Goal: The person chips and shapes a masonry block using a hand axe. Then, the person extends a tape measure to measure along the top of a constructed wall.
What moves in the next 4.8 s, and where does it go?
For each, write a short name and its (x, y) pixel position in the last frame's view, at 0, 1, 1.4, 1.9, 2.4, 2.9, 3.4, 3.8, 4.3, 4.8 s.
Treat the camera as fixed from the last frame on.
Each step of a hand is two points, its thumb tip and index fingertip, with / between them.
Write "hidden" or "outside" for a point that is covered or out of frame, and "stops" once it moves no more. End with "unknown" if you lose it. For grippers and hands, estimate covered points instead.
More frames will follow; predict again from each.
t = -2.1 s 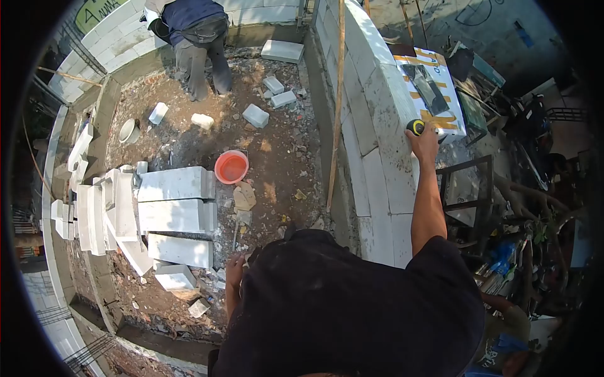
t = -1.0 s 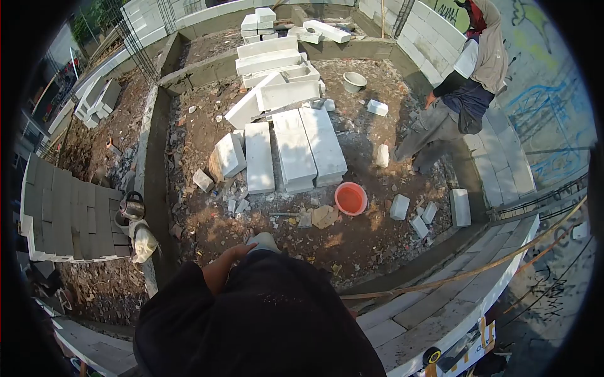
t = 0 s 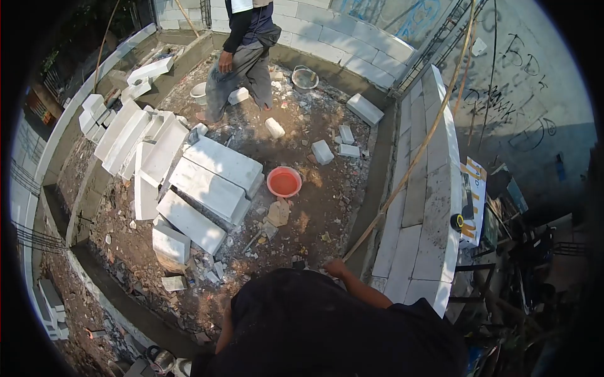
left hand: (246, 306)/(240, 293) (245, 293)/(243, 286) (245, 296)/(243, 290) (240, 293)/(241, 296) (240, 298)/(240, 293) (237, 296)/(238, 292) (236, 297)/(236, 292) (232, 296)/(231, 292) (244, 267)/(242, 267) (313, 201)/(305, 197)
right hand: (321, 266)/(324, 269) (319, 261)/(319, 260) (316, 252)/(317, 252) (309, 260)/(312, 259) (308, 259)/(311, 258) (306, 261)/(309, 260) (304, 259)/(306, 257) (314, 253)/(317, 250) (451, 213)/(465, 215) (455, 209)/(466, 209)

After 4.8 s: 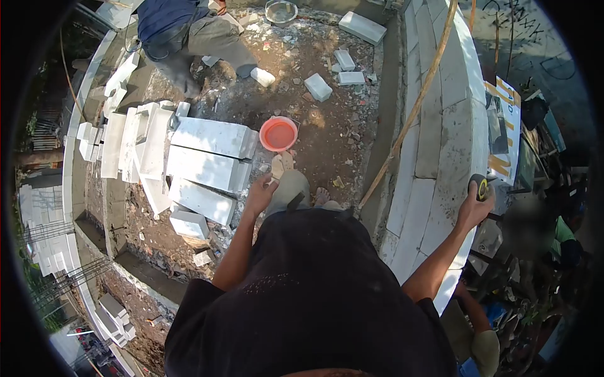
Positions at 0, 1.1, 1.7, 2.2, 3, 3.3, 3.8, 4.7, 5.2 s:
yellow and black tape measure: (479, 188) (315, 96) (353, 47) (348, 23) outside outside outside outside outside
left hand: (277, 182)/(271, 175) (313, 104)/(319, 76) (364, 44)/(363, 49) (356, 20)/(352, 24) outside outside outside outside outside
right hand: (473, 182)/(489, 182) (307, 94)/(311, 84) (367, 39)/(367, 41) (398, 16)/(399, 16) outside outside outside stops

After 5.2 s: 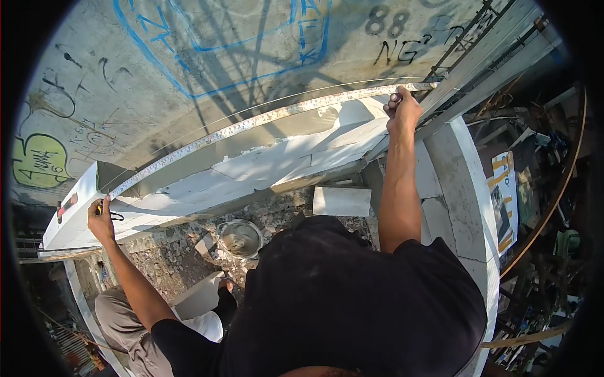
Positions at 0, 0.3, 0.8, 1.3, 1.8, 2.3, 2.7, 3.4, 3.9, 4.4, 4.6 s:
yellow and black tape measure: (100, 207) (102, 207) (103, 205) (103, 205) (100, 223) (100, 215) (209, 249) (281, 303) (301, 353) (347, 373) outside
left hand: (106, 197)/(100, 202) (107, 196)/(100, 202) (107, 196)/(99, 202) (107, 196)/(99, 202) (111, 206)/(103, 214) (110, 198)/(102, 208) (220, 241)/(215, 244) (285, 298)/(286, 298) (305, 349)/(308, 348) (354, 372)/(353, 372) outside
right hand: (401, 88)/(396, 90) (401, 88)/(396, 91) (400, 88)/(396, 91) (403, 89)/(397, 92) (402, 89)/(397, 91) (402, 88)/(398, 91) (374, 109)/(368, 116) (314, 271)/(316, 260) (372, 325)/(370, 323) (399, 360)/(399, 353) (408, 369)/(407, 360)

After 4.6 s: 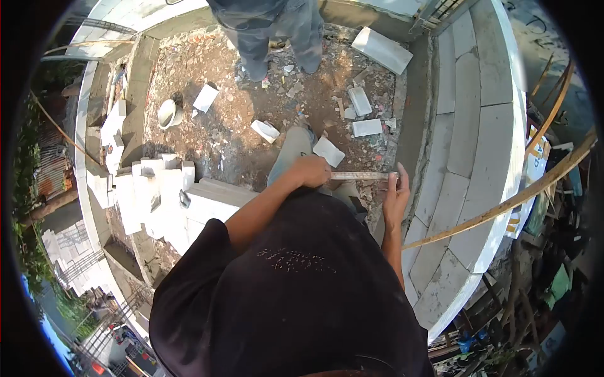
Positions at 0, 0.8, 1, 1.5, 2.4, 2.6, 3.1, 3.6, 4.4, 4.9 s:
yellow and black tape measure: (321, 174) (283, 264) (283, 272) (271, 285) (279, 308) (281, 302) (290, 292) (285, 252) (366, 61) outside
left hand: (330, 176)/(325, 178) (284, 270)/(288, 267) (284, 280)/(287, 275) (279, 281)/(279, 276) (282, 305)/(285, 301) (282, 298)/(285, 295) (292, 289)/(292, 286) (290, 243)/(289, 245) (373, 63)/(366, 61) outside
right hand: (389, 173)/(392, 167) (282, 233)/(282, 228) (280, 245)/(278, 240) (262, 279)/(261, 274) (277, 286)/(276, 282) (286, 282)/(284, 277) (298, 266)/(298, 264) (340, 168)/(337, 167) (449, 78)/(442, 82) (482, 7)/(477, 7)

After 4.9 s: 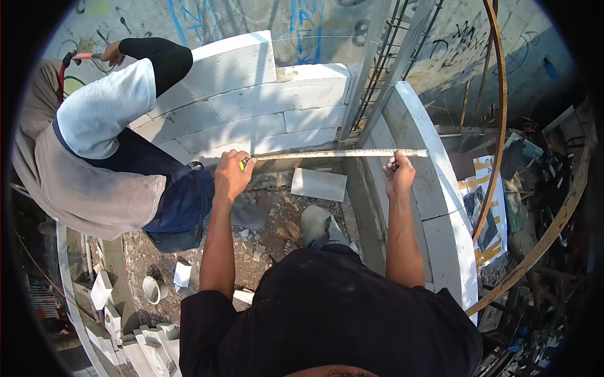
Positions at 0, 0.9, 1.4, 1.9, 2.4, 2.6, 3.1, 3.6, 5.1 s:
yellow and black tape measure: (243, 164) (237, 78) (240, 65) (228, 69) (227, 72) (226, 73) (225, 74) (275, 143) (324, 343)
left hand: (254, 162)/(247, 160) (236, 82)/(231, 84) (234, 72)/(225, 76) (232, 68)/(223, 74) (232, 69)/(222, 74) (232, 69)/(222, 74) (231, 70)/(221, 74) (281, 138)/(278, 143) (317, 346)/(321, 340)
right hand: (398, 150)/(393, 155) (332, 55)/(329, 60) (344, 52)/(340, 55) (344, 52)/(340, 54) (345, 53)/(341, 54) (344, 52)/(341, 54) (344, 53)/(341, 55) (322, 73)/(324, 81) (251, 279)/(250, 277)

